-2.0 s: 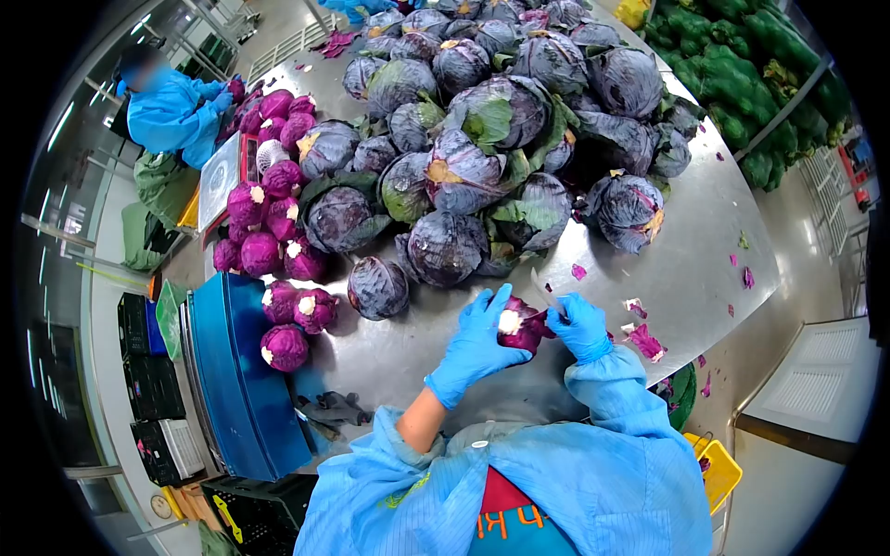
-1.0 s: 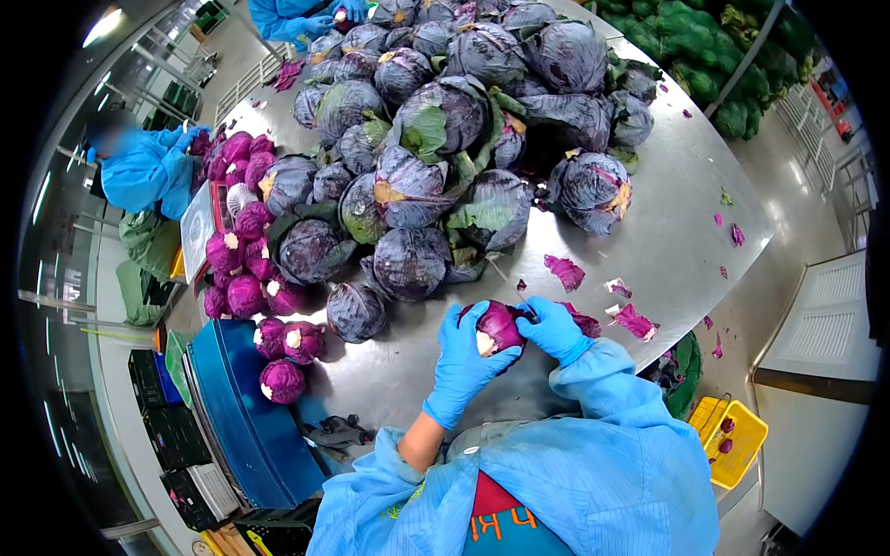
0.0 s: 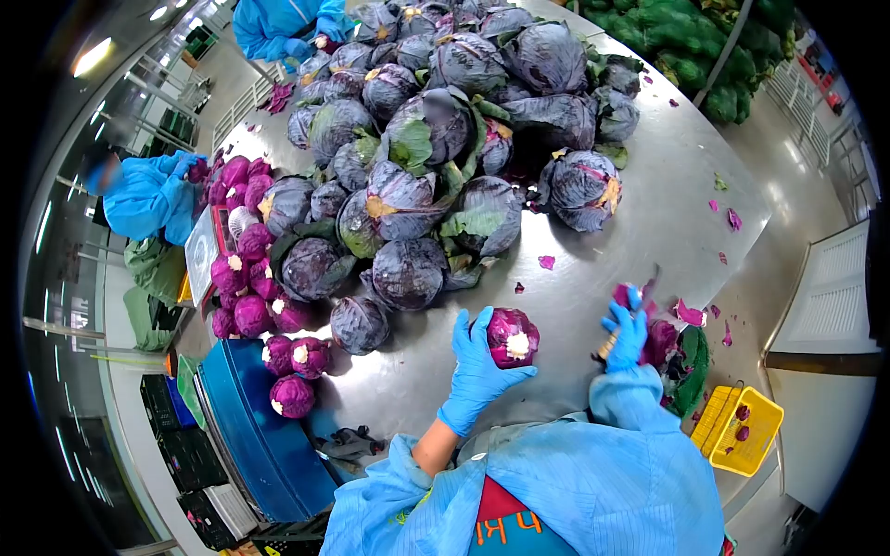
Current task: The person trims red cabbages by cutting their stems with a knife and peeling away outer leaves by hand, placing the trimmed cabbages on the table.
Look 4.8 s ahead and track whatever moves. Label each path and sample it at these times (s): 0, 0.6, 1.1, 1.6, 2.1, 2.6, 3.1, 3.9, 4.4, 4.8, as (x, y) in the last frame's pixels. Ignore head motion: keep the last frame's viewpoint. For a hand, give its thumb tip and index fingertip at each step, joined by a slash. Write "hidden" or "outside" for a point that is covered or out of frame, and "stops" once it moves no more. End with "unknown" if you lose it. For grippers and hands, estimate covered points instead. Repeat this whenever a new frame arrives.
peeled red cabbage: (510, 339) (526, 350) (528, 341) (532, 333) (532, 334) (524, 341) (509, 357) (516, 352) (485, 359) (489, 355)
small knife: (634, 313) (551, 345) (545, 341) (536, 316) (564, 287) (533, 310) (606, 266) (544, 334) (616, 276) (530, 318)
purple leaf with white base: hidden hidden hidden hidden (554, 308) (581, 298) (607, 289) (614, 281) stops
left hand: (531, 371)/(481, 311) (533, 381)/(503, 321) (547, 370)/(494, 311) (546, 360)/(499, 299) (546, 363)/(499, 301) (545, 369)/(495, 311) (517, 388)/(491, 326) (535, 370)/(491, 317) (488, 377)/(462, 328) (494, 370)/(465, 324)
right hand: (621, 308)/(630, 293) (558, 364)/(562, 369) (553, 355)/(565, 356) (549, 327)/(558, 349) (568, 300)/(562, 327) (530, 344)/(537, 317) (598, 291)/(612, 277) (534, 345)/(537, 327) (612, 295)/(625, 284) (516, 348)/(523, 342)

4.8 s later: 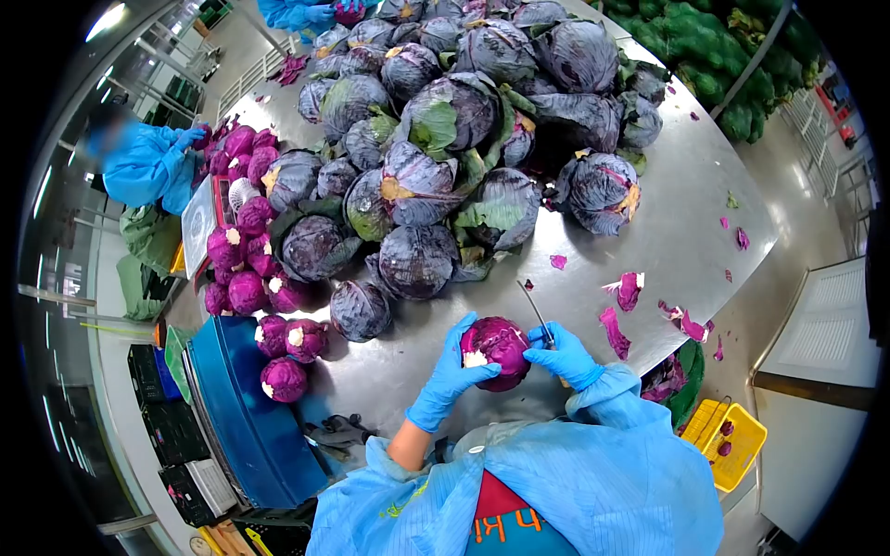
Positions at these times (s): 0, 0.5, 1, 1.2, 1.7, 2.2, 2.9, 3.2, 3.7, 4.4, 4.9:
peeled red cabbage: (495, 353) (487, 341) (495, 355) (510, 364) (500, 359) (499, 353) (505, 366) (514, 366) (511, 362) (458, 376) (463, 371)
small knife: (540, 318) (537, 328) (558, 295) (609, 263) (539, 340) (523, 326) (532, 335) (536, 339) (563, 352) (596, 305) (475, 349)
purple leaf with white base: (627, 289) (627, 289) (627, 289) (627, 289) (627, 289) (627, 289) (627, 289) (627, 289) (627, 289) (666, 312) (667, 316)
broad purple cabbage leaf: hidden hidden (545, 319) (570, 291) (631, 245) stops
small purple leaf piece: hidden hidden hidden hidden hidden hidden hidden hidden (547, 413) (557, 267) (557, 267)
left hand: (500, 369)/(472, 319) (480, 341)/(472, 314) (498, 371)/(481, 314) (512, 392)/(506, 319) (499, 383)/(493, 315) (508, 371)/(490, 311) (509, 400)/(510, 327) (517, 397)/(519, 325) (516, 393)/(508, 321) (462, 401)/(440, 340) (470, 387)/(447, 333)
right hand: (524, 348)/(530, 342) (515, 355)/(528, 344) (563, 320)/(570, 311) (594, 274)/(601, 273) (523, 364)/(522, 330) (521, 354)/(521, 331) (577, 297)/(583, 286) (523, 357)/(529, 347) (546, 393)/(540, 386) (612, 329)/(606, 300) (488, 371)/(483, 349)

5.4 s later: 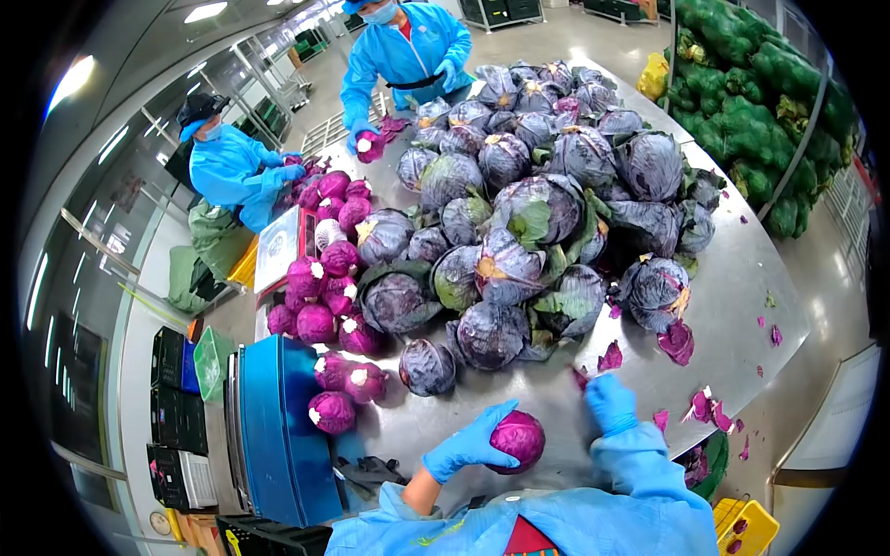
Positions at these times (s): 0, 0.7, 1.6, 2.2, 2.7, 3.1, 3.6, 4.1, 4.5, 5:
peeled red cabbage: (515, 441) (558, 430) (578, 406) (579, 401) (577, 402) (578, 402) (582, 411) (575, 419) (546, 425) (540, 430)
small knife: (585, 378) (636, 418) (587, 408) (584, 394) (581, 392) (607, 380) (594, 373) (615, 387) (595, 389) (568, 390)
purple leaf with white base: hidden hidden hidden hidden hidden hidden hidden (599, 398) (630, 404) (669, 411)
left hand: (517, 461)/(515, 404) (538, 412)/(508, 391) (589, 432)/(561, 372) (592, 429)/(562, 371) (592, 428)/(559, 370) (593, 428)/(560, 371) (594, 436)/(572, 380) (589, 438)/(580, 390) (551, 454)/(544, 402) (547, 439)/(531, 396)
right hand: (598, 385)/(600, 384) (621, 443)/(622, 428) (594, 422)/(594, 435) (589, 411)/(586, 413) (589, 409)/(594, 412) (594, 400)/(604, 389) (592, 404)/(594, 391) (609, 397)/(610, 394) (647, 409)/(654, 391) (558, 413)/(557, 413)

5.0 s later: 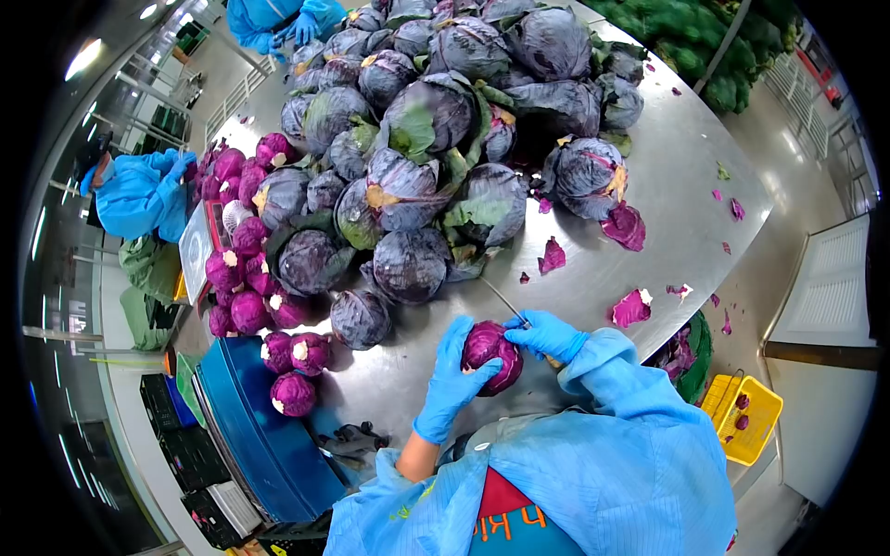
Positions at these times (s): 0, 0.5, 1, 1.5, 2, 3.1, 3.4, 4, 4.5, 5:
peeled red cabbage: (489, 357) (466, 365) (478, 355) (479, 347) (486, 342) (481, 349) stops
small knife: (510, 306) (576, 299) (493, 337) (546, 316) (509, 333) (500, 307) (495, 311) (500, 315) (505, 316) (491, 336)
purple leaf with white base: (631, 309) (633, 305) (670, 287) stops
crinkled purple leaf piece: hidden hidden hidden (524, 350) (517, 355) (603, 293) stops
left hand: (499, 367)/(468, 324) (464, 378)/(444, 337) (479, 355)/(462, 321) (474, 333)/(461, 317) (486, 330)/(469, 312) (487, 345)/(456, 328) (478, 345)/(459, 327) (477, 348)/(460, 327) (482, 359)/(466, 323) (480, 353)/(470, 320)
right hand: (505, 334)/(505, 333) (576, 313)/(582, 308) (505, 375)/(501, 340) (544, 347)/(552, 331) (519, 374)/(527, 342) (502, 330)/(499, 314) (500, 333)/(504, 317) (510, 316)/(513, 305) (510, 349)/(505, 319) (509, 340)/(496, 319)

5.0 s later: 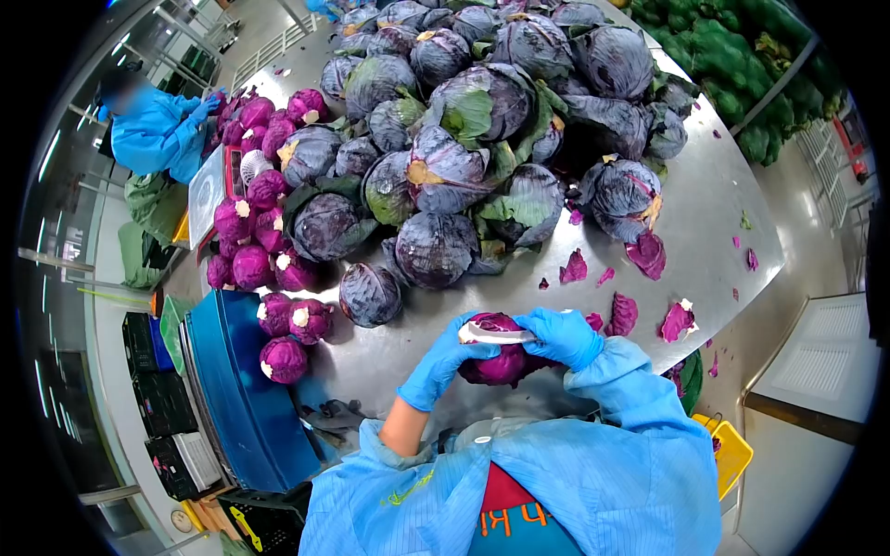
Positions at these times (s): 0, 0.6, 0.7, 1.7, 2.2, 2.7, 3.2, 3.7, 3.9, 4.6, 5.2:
peeled red cabbage: (491, 349) (498, 367) (493, 369) (465, 372) (454, 369) (492, 364) (512, 329) (480, 328) (476, 332) (523, 348) (534, 336)
small knife: (506, 336) (614, 250) (602, 258) (463, 350) (556, 300) (618, 332) (594, 301) (579, 314) (573, 319) (550, 339) (533, 327)
small purple leaf piece: (573, 268) (573, 268) (573, 268) (573, 268) (573, 268) (573, 268) (573, 268) (656, 326) hidden hidden hidden
purple leaf with white base: (677, 321) (677, 321) (677, 321) (677, 321) (677, 321) (677, 321) (677, 321) (695, 343) (696, 358) hidden hidden
crinkled purple leaf piece: (622, 314) (622, 314) (622, 314) (622, 314) (622, 314) (643, 313) (668, 305) hidden hidden hidden hidden
left hand: (494, 352)/(486, 317) (500, 393)/(486, 329) (494, 399)/(482, 333) (470, 388)/(458, 333) (451, 377)/(445, 335) (456, 349)/(487, 348) (526, 362)/(500, 292) (470, 333)/(466, 298) (433, 329)/(482, 310) (541, 376)/(498, 308) (554, 360)/(510, 298)
right hand: (523, 344)/(515, 321) (607, 279)/(620, 252) (556, 326)/(562, 291) (482, 387)/(482, 350) (551, 328)/(558, 306) (609, 319)/(613, 306) (601, 312)/(594, 289) (647, 360)/(648, 339) (670, 388)/(675, 374) (557, 361)/(556, 373) (548, 349)/(564, 358)

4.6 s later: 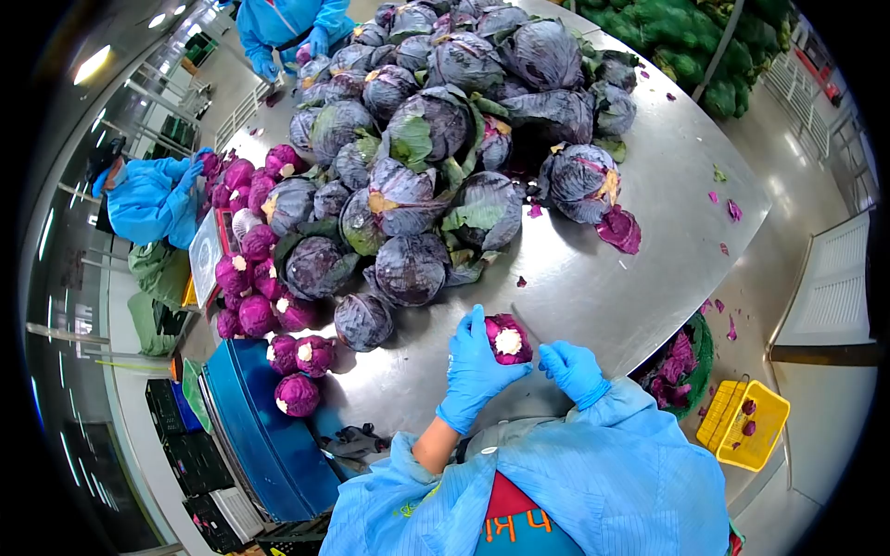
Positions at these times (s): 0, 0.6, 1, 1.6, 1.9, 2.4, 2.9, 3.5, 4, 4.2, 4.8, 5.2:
peeled red cabbage: (503, 343) (513, 330) (510, 344) (512, 339) (514, 338) (517, 338) (520, 340) (500, 342) (508, 362) (484, 368) stops
small knife: (530, 331) (512, 322) (563, 285) (518, 337) (513, 323) (532, 324) (523, 315) (514, 304) (553, 301) (543, 304) (500, 316) (503, 340)
white stem slice: hidden hidden hidden (541, 325) (560, 276) stops
purple leaf with white tip: hidden hidden hidden hidden hidden hidden hidden hidden (546, 335) (602, 309) (625, 304) (625, 304)
left hand: (527, 367)/(473, 310) (537, 350)/(483, 299) (533, 371)/(482, 314) (540, 364)/(481, 315) (539, 360)/(480, 315) (540, 358)/(482, 311) (541, 364)/(497, 318) (541, 340)/(517, 326) (530, 375)/(502, 330) (503, 382)/(469, 337) (486, 367)/(464, 335) (481, 365)/(462, 337)
right hand: (540, 350)/(545, 363) (529, 340)/(550, 347) (570, 289)/(570, 329) (530, 348)/(538, 359) (528, 342)/(537, 360) (534, 329)/(538, 354) (524, 334)/(521, 317) (525, 330)/(532, 328) (561, 325)/(564, 322) (614, 304)/(617, 295) (491, 344)/(495, 344) (504, 343)/(509, 336)

